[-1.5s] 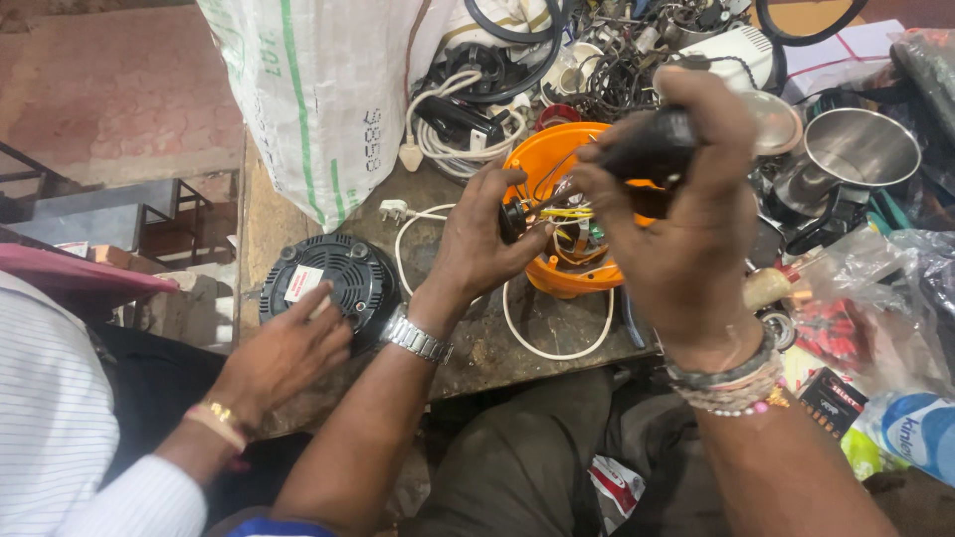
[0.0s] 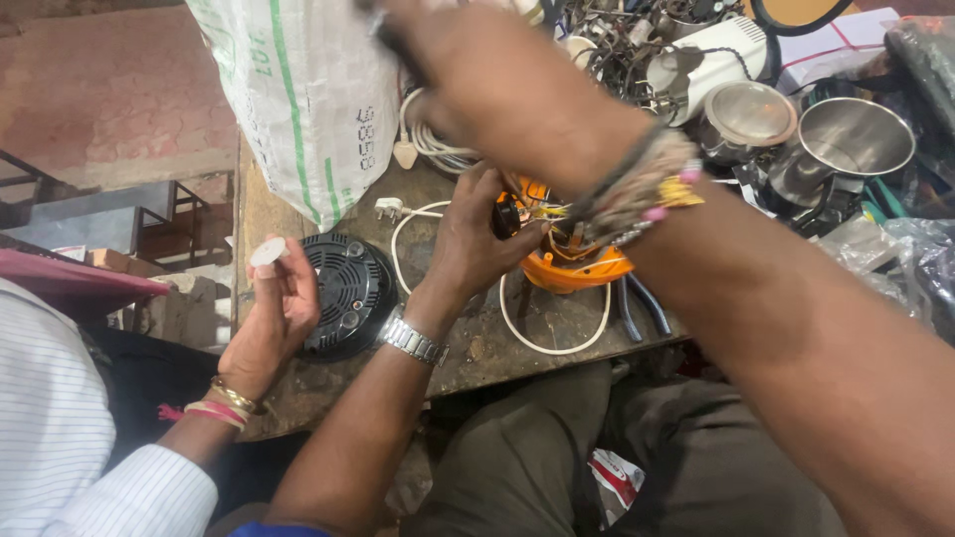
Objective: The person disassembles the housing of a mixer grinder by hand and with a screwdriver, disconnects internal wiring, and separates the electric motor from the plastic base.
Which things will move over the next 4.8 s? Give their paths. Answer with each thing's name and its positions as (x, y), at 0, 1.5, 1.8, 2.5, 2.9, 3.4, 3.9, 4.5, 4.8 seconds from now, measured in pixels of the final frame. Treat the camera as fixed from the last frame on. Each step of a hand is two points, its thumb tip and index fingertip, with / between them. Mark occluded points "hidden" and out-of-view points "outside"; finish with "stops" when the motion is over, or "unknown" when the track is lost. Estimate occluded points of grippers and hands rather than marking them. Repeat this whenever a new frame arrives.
long screwdriver with black and amber handle: hidden (563, 316) (492, 336) (704, 254) (761, 242) (809, 256) (801, 260) stops
orange plastic mixer housing: (571, 246) (594, 201) (591, 209) (594, 209) (595, 208) (611, 209) stops
electric motor on orange base: (570, 239) (578, 222) (578, 227) (580, 225) (581, 224) (592, 226) stops
thin dark switch wires: hidden (558, 163) (558, 163) (558, 163) (558, 163) (582, 153) (564, 158) (603, 160) (603, 160)
yellow motor wires: (549, 212) (549, 212) (549, 212) (549, 212) (549, 212) (549, 212) (549, 212) (549, 212) (590, 212)
left hand: (542, 229)/(516, 187) (535, 239)/(512, 188) (541, 240)/(514, 189) (542, 242)/(513, 192) (540, 226)/(515, 183) (568, 173)/(553, 120) (532, 123)/(527, 112) (524, 115)/(520, 98) (567, 213)/(564, 208)

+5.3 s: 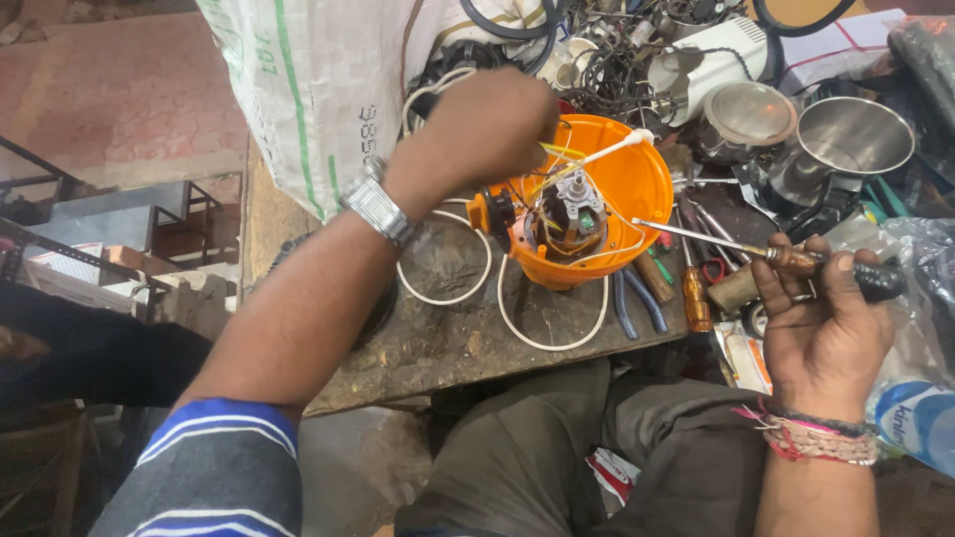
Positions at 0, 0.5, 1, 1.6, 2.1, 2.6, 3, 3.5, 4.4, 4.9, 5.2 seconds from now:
long screwdriver with black and amber handle: (771, 255) (765, 256) (765, 255) (758, 256) (756, 260) (761, 259) (758, 258) (759, 259) (795, 208) (701, 198) (690, 177)
thin dark switch wires: (534, 145) (534, 145) (534, 145) (541, 156) (530, 162) (540, 161) (543, 162) (541, 157) (539, 159) (539, 159) (552, 151)
yellow motor wires: (558, 152) (531, 142) (542, 169) (556, 205) (556, 205) (556, 205) (556, 205) (556, 205) (556, 205) (556, 205) (563, 200)
left hand: (525, 148)/(534, 137) (504, 126)/(506, 114) (631, 255)/(634, 237) (529, 170)/(525, 165) (510, 164)/(521, 156) (511, 153)/(510, 144) (530, 144)/(524, 142) (529, 107)/(519, 111) (504, 193)/(499, 154) (497, 181)/(497, 152) (506, 170)/(505, 144)
right hand: (840, 260)/(854, 256) (830, 262)/(846, 259) (835, 263)/(847, 264) (823, 261)/(840, 259) (823, 262)/(838, 261) (827, 262)/(837, 262) (825, 262)/(837, 262) (828, 261)/(840, 260) (873, 204)/(871, 190) (694, 198)/(768, 155) (662, 187)/(709, 142)

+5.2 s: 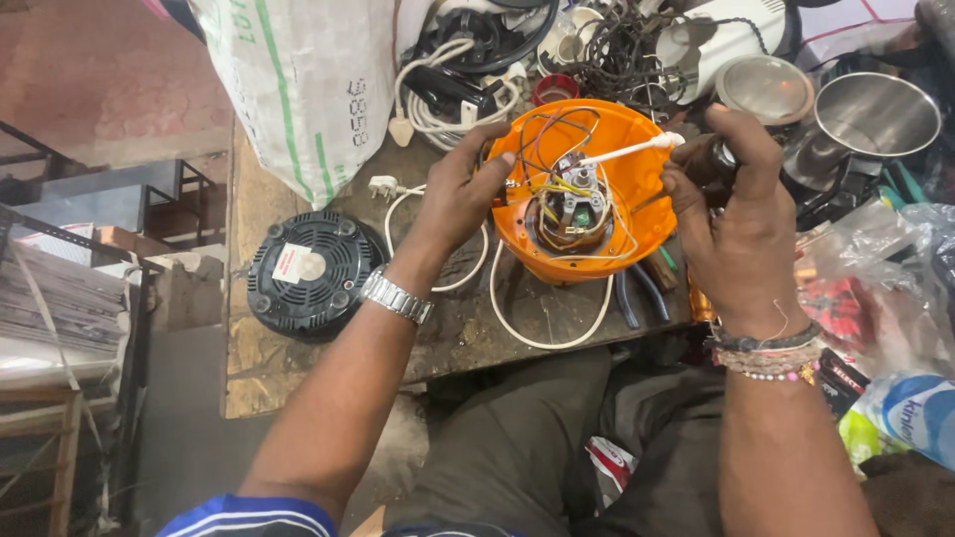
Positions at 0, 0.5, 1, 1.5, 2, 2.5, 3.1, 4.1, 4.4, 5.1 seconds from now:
long screwdriver with black and amber handle: (698, 164) (732, 169) (817, 176) (840, 172) (835, 193) (832, 185) (827, 188) (812, 195) stops
white motor lead wire: (627, 239) (621, 231) (624, 242) (607, 240) (625, 243) stops
left hand: (505, 158)/(503, 131) (530, 255)/(521, 216) (553, 285)/(548, 256) (558, 285)/(539, 260) (503, 197)/(491, 169) (472, 114)/(469, 101) (396, 126)/(378, 116) (292, 108)/(123, 61) (277, 117)/(29, 107) (478, 230)/(389, 168)
right hand: (669, 174)/(720, 126) (736, 168)/(832, 123) (880, 169)/(874, 166) (947, 179)/(900, 186) (929, 189)/(896, 198) (921, 188)/(882, 202) (916, 185)/(905, 191) (889, 190)/outside (886, 187)/outside (897, 186)/(939, 179)

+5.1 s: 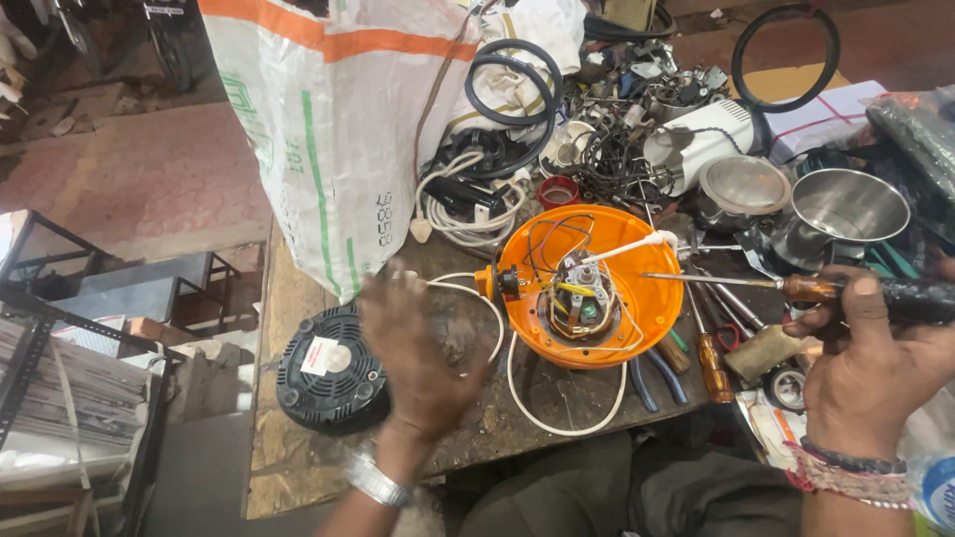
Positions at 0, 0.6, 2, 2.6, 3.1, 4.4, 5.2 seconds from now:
long screwdriver with black and amber handle: (791, 286) (797, 282) (620, 465) (618, 469) (780, 532) (710, 309) hidden
electric motor on orange base: (580, 301) (580, 301) (571, 294) (567, 307) (570, 303) (567, 317) (567, 317)
yellow motor wires: (570, 288) (570, 288) (543, 239) (541, 258) (546, 247) (536, 275) (536, 275)
white motor lead wire: (631, 333) (631, 333) hidden (597, 336) (607, 326) (586, 352) (586, 352)
left hand: (484, 323)/(405, 278) (548, 365)/(517, 311) (572, 335)/(546, 316) (554, 358)/(511, 295) (559, 344)/(511, 284) outside (469, 323)/(444, 289)
right hand: (860, 281)/(898, 272) (872, 289)/(923, 275) (623, 492)/(633, 465) (620, 506)/(634, 470) (787, 470)/(777, 426) (709, 327)/(730, 299) (669, 333)/(671, 311)

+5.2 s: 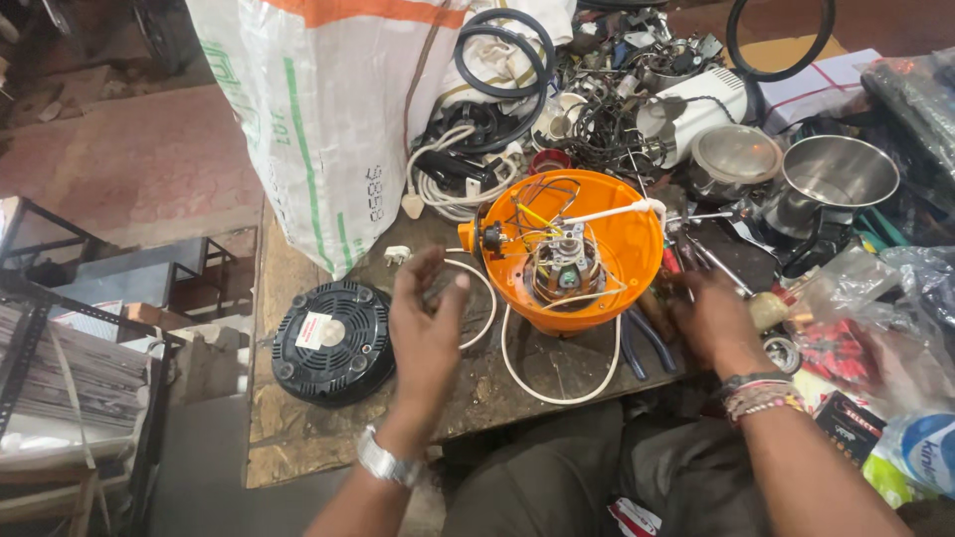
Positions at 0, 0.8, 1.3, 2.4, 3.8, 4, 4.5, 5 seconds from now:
orange plastic mixer housing: (571, 251) (581, 229) (581, 224) hidden (555, 132) (541, 129) stops
white power cord with plug: (504, 340) (505, 330) (499, 330) hidden (518, 247) (516, 246) (504, 164) (436, 164)
thin dark switch wires: (545, 201) (554, 184) (557, 182) hidden (533, 123) (517, 115) stops
yellow motor wires: (537, 219) (537, 219) (537, 219) (537, 219) (537, 219) (537, 219) (559, 184) (530, 215)
left hand: (468, 283)/(444, 252) (493, 236)/(499, 216) (490, 222)/(495, 191) unknown
right hand: (668, 298)/(670, 277) (673, 249)/(648, 244) (688, 246)/(680, 249) (544, 368)/(530, 295) (666, 269)/(671, 242) (666, 268)/(670, 245) stops

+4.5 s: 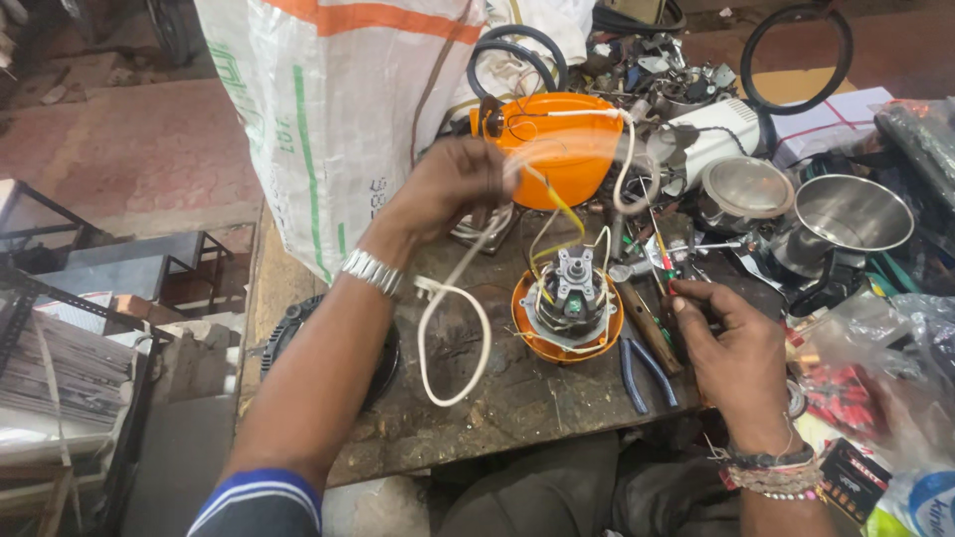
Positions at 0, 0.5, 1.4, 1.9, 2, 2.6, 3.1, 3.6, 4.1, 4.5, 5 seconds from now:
white power cord with plug: (507, 186) (440, 178) (476, 234) stops
yellow motor wires: (563, 216) (532, 244) stops
white motor lead wire: (567, 348) (567, 348) (567, 348) (567, 348) (526, 380) (693, 324) (679, 344) (713, 347) (708, 327) (718, 306) (709, 298)
left hand: (504, 191)/(508, 187) (440, 157)/(430, 144) (467, 354)/(462, 332) (486, 373)/(477, 339) (486, 372)/(477, 339) (485, 373)/(475, 340) (485, 372)/(478, 341) (486, 373)/(482, 343) (490, 373)/(486, 344) stops
right hand: (680, 304)/(680, 285) (675, 305)/(678, 283) (673, 311)/(680, 293) (590, 361)/(589, 325) (583, 363)/(582, 332) (689, 278)/(661, 288) (719, 275)/(687, 289) (755, 281)/(748, 272) (809, 279)/(804, 276) (836, 284)/(831, 284) (833, 293)/(833, 296)

